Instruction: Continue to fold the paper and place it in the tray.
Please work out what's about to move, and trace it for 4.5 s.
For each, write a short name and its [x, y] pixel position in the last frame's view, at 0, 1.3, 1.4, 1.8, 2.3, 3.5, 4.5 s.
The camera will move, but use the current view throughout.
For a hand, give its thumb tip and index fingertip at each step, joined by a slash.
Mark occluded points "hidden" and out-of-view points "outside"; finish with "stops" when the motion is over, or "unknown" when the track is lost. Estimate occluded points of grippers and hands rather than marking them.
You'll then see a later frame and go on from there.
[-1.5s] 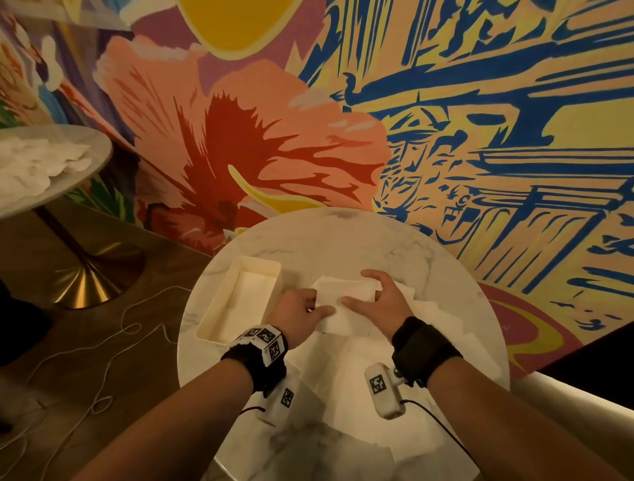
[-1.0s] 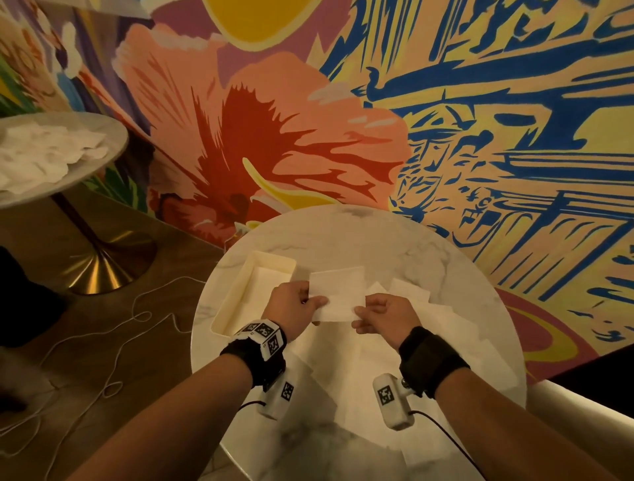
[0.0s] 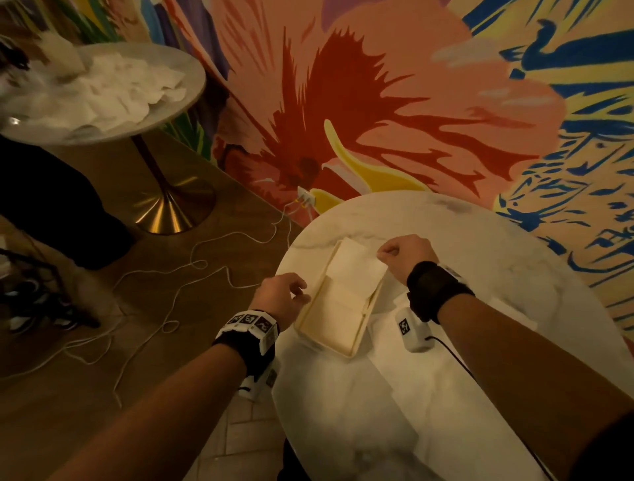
white paper sheet: [356, 267] [354, 284] stops
white paper sheet: hidden hidden hidden [449, 410] [449, 410] [470, 367] [419, 323]
left hand: [308, 294]/[307, 287] [320, 293]/[324, 275] [348, 296]/[352, 279] [435, 375]/[439, 369] [466, 392]/[461, 370] [477, 341]/[473, 345] [416, 326]/[409, 307]
right hand: [379, 255]/[378, 257] [417, 261]/[414, 258] [450, 280]/[445, 278] [508, 394]/[504, 400] [511, 421]/[513, 406] [522, 359]/[518, 360] [466, 320]/[468, 304]

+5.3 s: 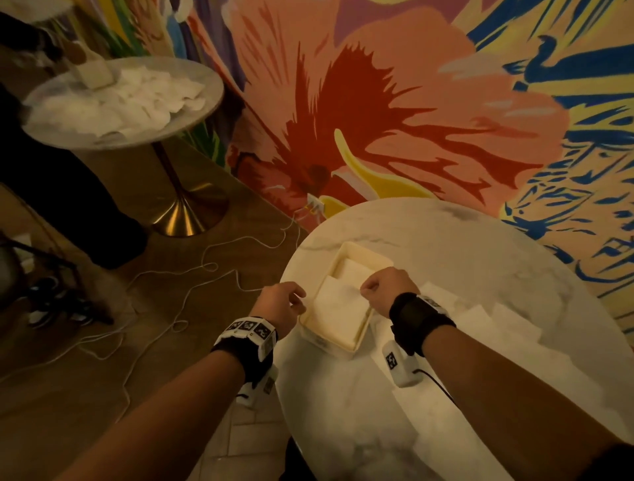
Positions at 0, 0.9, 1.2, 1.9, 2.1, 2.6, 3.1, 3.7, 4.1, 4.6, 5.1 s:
white paper sheet: hidden hidden hidden hidden [502, 441] [515, 447] [504, 406] [482, 374] [468, 337] [422, 316] [383, 297]
left hand: [300, 305]/[304, 296] [301, 305]/[305, 294] [340, 293]/[341, 278] [462, 397]/[456, 375] [482, 411]/[477, 397] [501, 401]/[511, 395] [495, 373]/[496, 376] [474, 342]/[474, 347] [459, 344]/[455, 324] [418, 319]/[415, 298] [362, 298]/[362, 285]
right hand: [364, 291]/[362, 295] [357, 300]/[357, 294] [421, 276]/[417, 278] [530, 429]/[528, 426] [533, 443]/[532, 433] [542, 443]/[551, 434] [534, 395]/[532, 391] [514, 364]/[511, 361] [463, 355]/[479, 329] [459, 335]/[456, 333] [412, 282]/[411, 282]

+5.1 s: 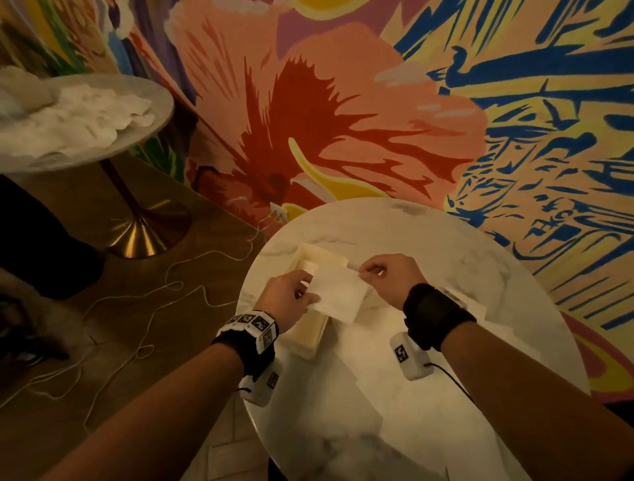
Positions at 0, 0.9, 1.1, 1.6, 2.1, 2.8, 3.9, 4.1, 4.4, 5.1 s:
white paper sheet: [338, 292] [313, 284] stops
white paper sheet: hidden hidden hidden hidden [411, 390] [411, 390] [428, 369] [430, 353] [423, 330] [408, 335]
left hand: [317, 294]/[315, 282] [271, 301]/[276, 285] [271, 302]/[276, 286] [280, 297]/[280, 271] [386, 352]/[388, 342] [427, 377]/[424, 353] [439, 338]/[443, 341] [435, 329]/[435, 331] [441, 333]/[437, 326] [402, 304]/[401, 306]
right hand: [361, 275]/[360, 274] [329, 270]/[325, 275] [329, 269]/[326, 271] [366, 254]/[362, 256] [455, 366]/[454, 371] [475, 393]/[475, 379] [477, 354]/[477, 351] [476, 344]/[476, 343] [458, 335]/[459, 333] [446, 319]/[446, 321]

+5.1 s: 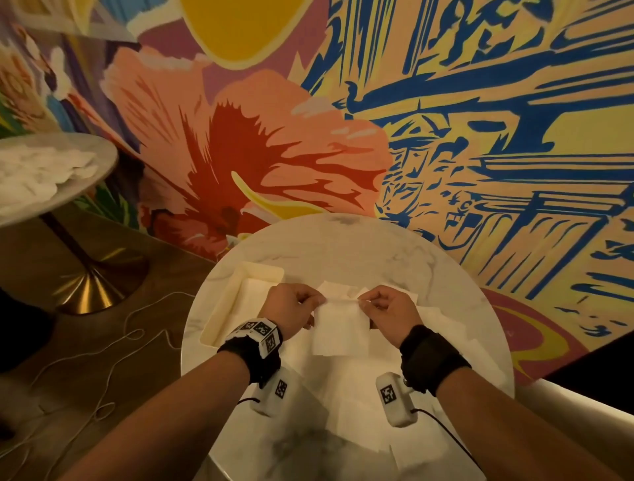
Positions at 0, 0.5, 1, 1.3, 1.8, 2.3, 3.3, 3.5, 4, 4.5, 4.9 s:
white paper sheet: [341, 327] [335, 302] [293, 315] [258, 298] [252, 299] stops
white paper sheet: hidden hidden hidden hidden hidden hidden hidden [369, 382] [369, 382] [378, 364] [372, 335]
left hand: [321, 295]/[321, 298] [318, 308]/[315, 303] [277, 314]/[271, 317] [229, 310]/[225, 309] [206, 329]/[207, 320] [204, 329]/[209, 320] [287, 314]/[287, 301] [330, 341]/[329, 332] [364, 362]/[360, 345] [370, 337]/[369, 327] [368, 324]/[363, 323]
right hand: [361, 303]/[361, 304] [327, 319]/[336, 295] [314, 294]/[313, 295] [278, 277]/[277, 279] [270, 274]/[268, 277] [266, 278]/[267, 280] [369, 299]/[365, 303] [400, 341]/[399, 347] [401, 369]/[400, 362] [406, 346]/[401, 340] [385, 326]/[385, 326]

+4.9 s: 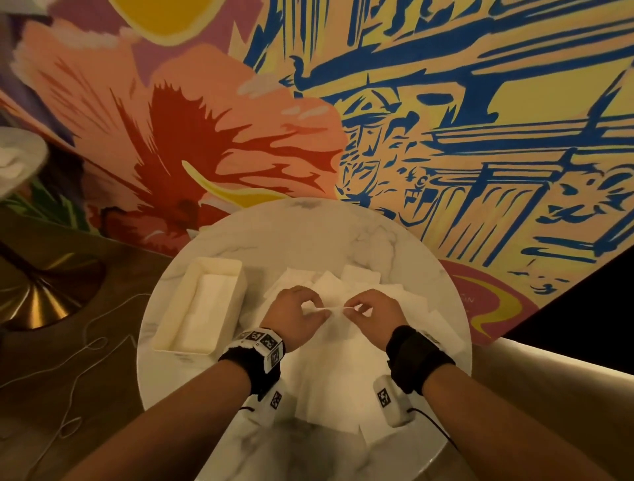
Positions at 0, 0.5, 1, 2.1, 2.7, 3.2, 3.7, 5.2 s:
white paper sheet: [334, 319] [306, 316] [267, 298] [210, 289] [211, 296] stops
left hand: [328, 309]/[322, 309] [290, 297]/[286, 295] [250, 304]/[246, 305] [162, 328]/[163, 318] [161, 328]/[163, 319] [162, 327]/[162, 314] [266, 315]/[267, 307] [315, 315]/[318, 318]
right hand: [344, 309]/[344, 309] [327, 293]/[325, 295] [287, 310]/[292, 287] [223, 271]/[222, 272] [224, 275]/[224, 277] [223, 267]/[226, 261] [349, 287]/[349, 292] [351, 321]/[352, 321]

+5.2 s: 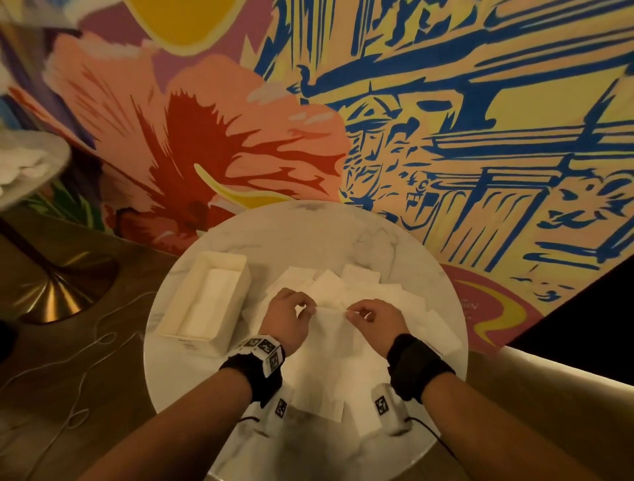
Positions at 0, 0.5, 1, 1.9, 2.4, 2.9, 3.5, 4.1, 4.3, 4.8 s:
white paper sheet: [327, 337] [320, 324] [305, 291] [235, 288] [214, 271] [216, 284] stops
left hand: [312, 307]/[315, 309] [308, 297]/[310, 299] [296, 299]/[287, 296] [217, 296]/[214, 295] [172, 310]/[176, 297] [173, 310]/[177, 296] [172, 310]/[176, 295] [219, 283]/[224, 275] [268, 301]/[276, 301] [314, 350]/[314, 342]
right hand: [347, 313]/[348, 314] [333, 298]/[332, 299] [299, 304]/[316, 276] [257, 268]/[256, 271] [234, 254]/[236, 255] [229, 266]/[231, 267] [230, 271]/[234, 265] [290, 263]/[286, 257] [341, 293]/[335, 290] [369, 339]/[363, 334]

